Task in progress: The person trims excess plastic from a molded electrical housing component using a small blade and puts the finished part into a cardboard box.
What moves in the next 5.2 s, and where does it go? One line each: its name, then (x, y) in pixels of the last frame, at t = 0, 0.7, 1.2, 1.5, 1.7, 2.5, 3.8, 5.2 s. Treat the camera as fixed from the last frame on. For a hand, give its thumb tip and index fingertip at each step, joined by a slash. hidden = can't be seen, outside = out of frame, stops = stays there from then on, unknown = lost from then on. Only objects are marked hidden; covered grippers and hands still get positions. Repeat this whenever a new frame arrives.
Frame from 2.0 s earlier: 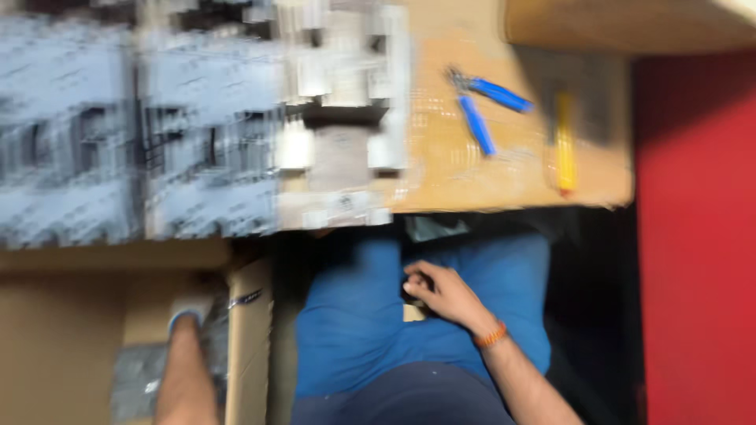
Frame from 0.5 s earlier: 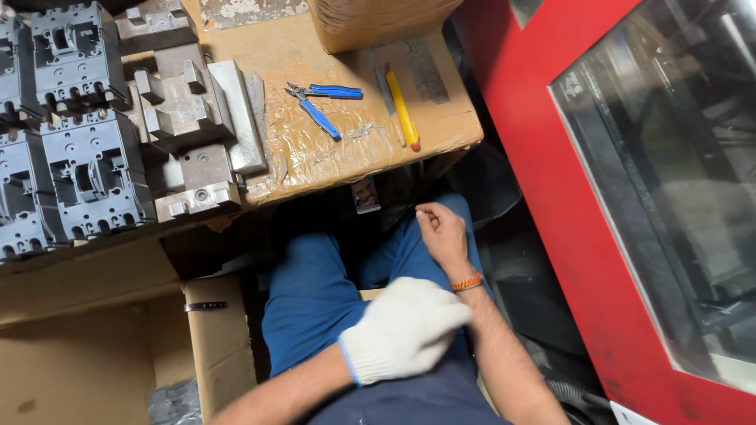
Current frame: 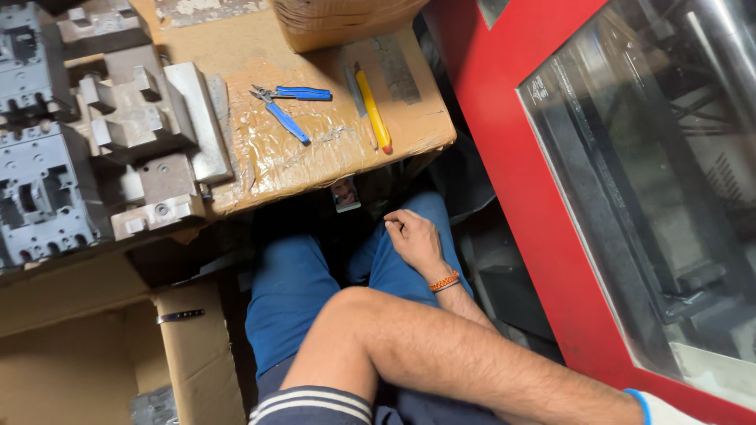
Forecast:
gray molded plastic housing: hidden hidden hidden hidden hidden outside (418, 300) (434, 304)
red sliding machine door with window and black handle: (626, 201) (604, 143) outside outside outside outside (571, 83) (605, 189)
left hand: (618, 403)/(662, 389) (618, 333)/(651, 306) (666, 125)/(650, 106) (726, 116)/(711, 119) (709, 110)/(701, 103) outside (443, 351)/(413, 285) (457, 356)/(419, 279)
right hand: (388, 224)/(388, 218) (406, 246)/(403, 242) outside outside outside outside (631, 195)/(575, 198) (519, 316)/(504, 328)

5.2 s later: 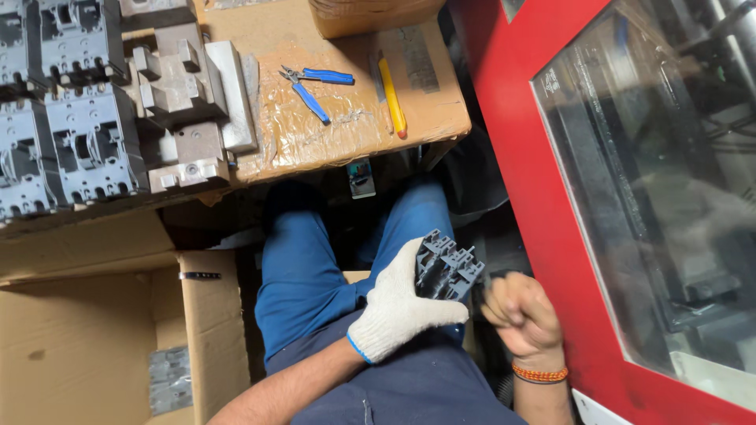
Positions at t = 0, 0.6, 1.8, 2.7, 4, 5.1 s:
gray molded plastic housing: (446, 268) (403, 250) (289, 216) (280, 223) (283, 221) (291, 220)
left hand: (463, 315)/(435, 245) (388, 243)/(398, 214) (265, 200)/(268, 197) (259, 213)/(263, 200) (255, 202)/(266, 194) (262, 206)/(271, 197)
right hand: (528, 295)/(511, 306) (439, 250)/(433, 231) (430, 215)/(448, 230) (514, 170)/(495, 146) (459, 151)/(465, 155) (311, 87)/(327, 52)

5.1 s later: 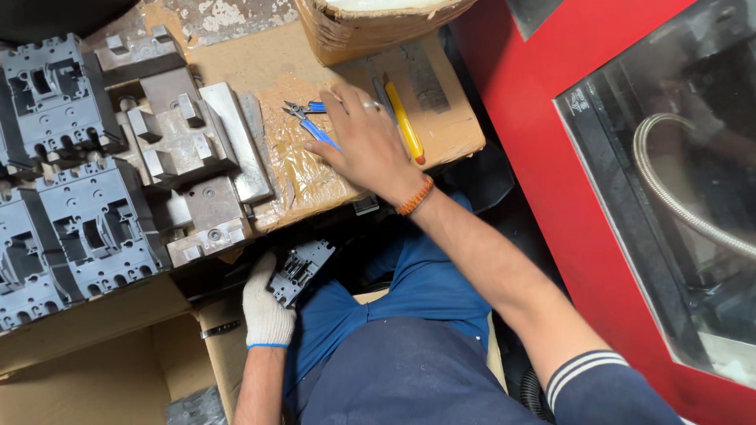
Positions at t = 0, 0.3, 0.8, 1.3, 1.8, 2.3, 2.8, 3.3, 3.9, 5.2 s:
gray molded plastic housing: (300, 270) (304, 271) (347, 232) (365, 159) (368, 161) (360, 159) (368, 120) (358, 158) (371, 161) (369, 124)
blue-handled cutting pliers: (311, 118) (309, 117) (428, 218) (411, 217) (397, 196) (402, 193) (447, 223) (444, 221) (445, 220) (379, 200)
left hand: (267, 263)/(275, 249) (274, 261)/(277, 249) (352, 239)/(342, 210) (402, 117)/(374, 105) (407, 113)/(378, 100) (394, 119)/(365, 111) (387, 128)/(378, 72) (352, 182)/(329, 161) (379, 147)/(374, 103) (395, 129)/(363, 111)
right hand: (312, 143)/(324, 103) (313, 137)/(323, 105) (426, 215)/(415, 214) (406, 243)/(416, 198) (400, 212)/(407, 172) (407, 215)/(410, 180) (438, 237)/(438, 220) (431, 231)/(439, 213) (431, 228)/(440, 212) (380, 215)/(382, 178)

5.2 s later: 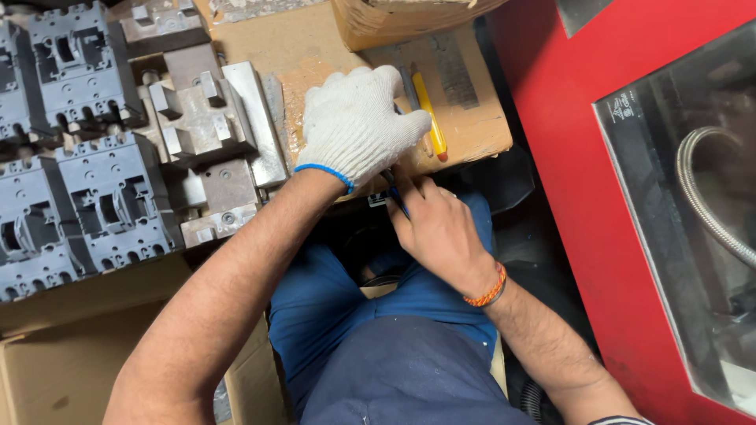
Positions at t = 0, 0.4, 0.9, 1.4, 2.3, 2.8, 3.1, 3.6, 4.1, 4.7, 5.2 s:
gray molded plastic housing: (396, 114) (390, 107) (394, 108) (393, 136) (312, 275) (315, 270) (316, 272) (371, 197) (431, 106) (426, 102) (426, 100)
blue-handled cutting pliers: (396, 194) (448, 209) (479, 214) (477, 204) (359, 123) (334, 101) stops
small thin metal blade: (410, 91) (410, 91) (410, 91) (410, 91) (410, 91) (410, 91) (411, 103) (434, 236) (414, 221) (402, 173) hidden
left hand: (422, 122)/(390, 101) (418, 116)/(388, 98) (422, 114)/(390, 96) (414, 145)/(387, 114) (283, 262)/(294, 253) (287, 259)/(297, 248) (289, 262)/(297, 251) (384, 210)/(372, 172) (443, 124)/(421, 114) (449, 124)/(413, 121) (448, 127)/(411, 113)
right hand: (395, 208)/(401, 171) (440, 224)/(440, 198) (491, 193)/(481, 194) (473, 202)/(471, 196) (354, 155)/(373, 101) (409, 126)/(422, 123) (426, 122)/(430, 127) (444, 242)/(432, 244) (422, 231)/(424, 258) (408, 170)/(411, 197) (409, 172)/(413, 199)

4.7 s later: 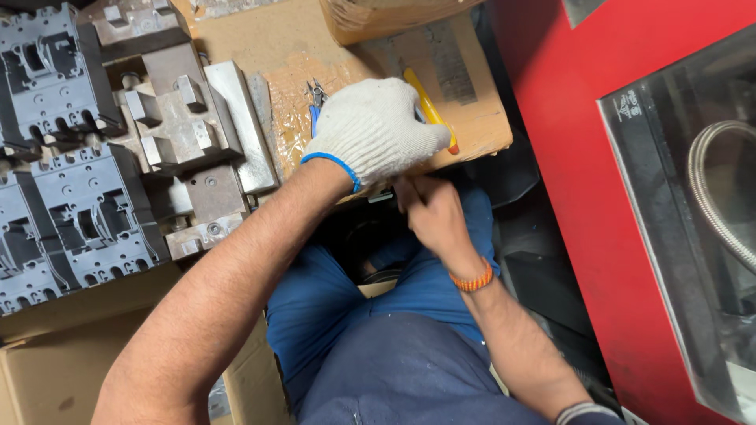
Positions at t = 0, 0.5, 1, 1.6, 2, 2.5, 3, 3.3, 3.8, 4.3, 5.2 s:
gray molded plastic housing: (418, 116) (418, 114) (417, 110) (412, 107) (384, 166) (407, 153) (409, 161) (423, 153) (416, 154) (387, 180) (379, 179)
small thin metal blade: (396, 184) hidden hidden hidden (415, 233) (451, 220) (453, 219) (450, 216) (454, 216) (455, 214) (401, 212)
left hand: (443, 140)/(405, 135) (442, 142)/(403, 126) (433, 140)/(403, 129) (434, 137)/(400, 123) (430, 135)/(399, 128) (430, 131)/(414, 76) (388, 183)/(390, 152) (420, 167)/(421, 130) (404, 176)/(422, 107) (416, 160)/(401, 140) (433, 142)/(397, 140)
right hand: (402, 182)/(406, 208) (403, 184)/(407, 212) (400, 179)/(406, 208) (396, 174)/(398, 199) (429, 240)/(434, 263) (452, 222)/(453, 243) (453, 219)/(452, 242) (451, 217)/(450, 240) (452, 216)/(452, 239) (454, 216)/(453, 239) (412, 220)/(417, 245)

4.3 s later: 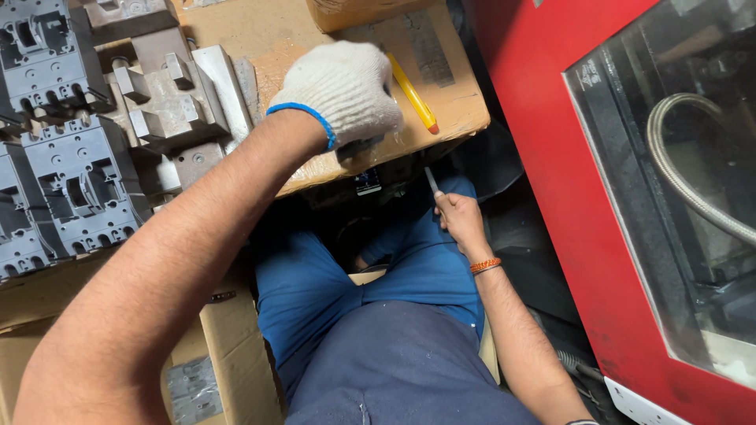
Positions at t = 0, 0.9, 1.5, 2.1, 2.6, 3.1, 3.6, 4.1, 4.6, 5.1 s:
gray molded plastic housing: (358, 142) (349, 139) (343, 149) (343, 143) (342, 146) (343, 147) (346, 146) (348, 136) stops
small thin metal blade: (432, 183) (377, 168) (366, 158) (373, 159) (373, 160) (373, 163) (364, 157) (412, 198) (421, 199) (422, 197)
left hand: (383, 118)/(370, 103) (397, 98)/(365, 102) (395, 108)/(361, 101) (394, 112)/(360, 105) (398, 113)/(359, 107) (387, 109)/(356, 109) (396, 113)/(360, 100) (393, 107)/(360, 100) (397, 105)/(365, 105) (399, 107)/(369, 100)
right hand: (436, 192)/(437, 214) (387, 184)/(394, 210) (370, 150)/(376, 179) (378, 167)/(385, 196) (380, 170)/(386, 198) (379, 171)/(388, 203) (364, 144)/(369, 171) (421, 211)/(426, 233) (427, 209)/(430, 230) (427, 207)/(430, 229)

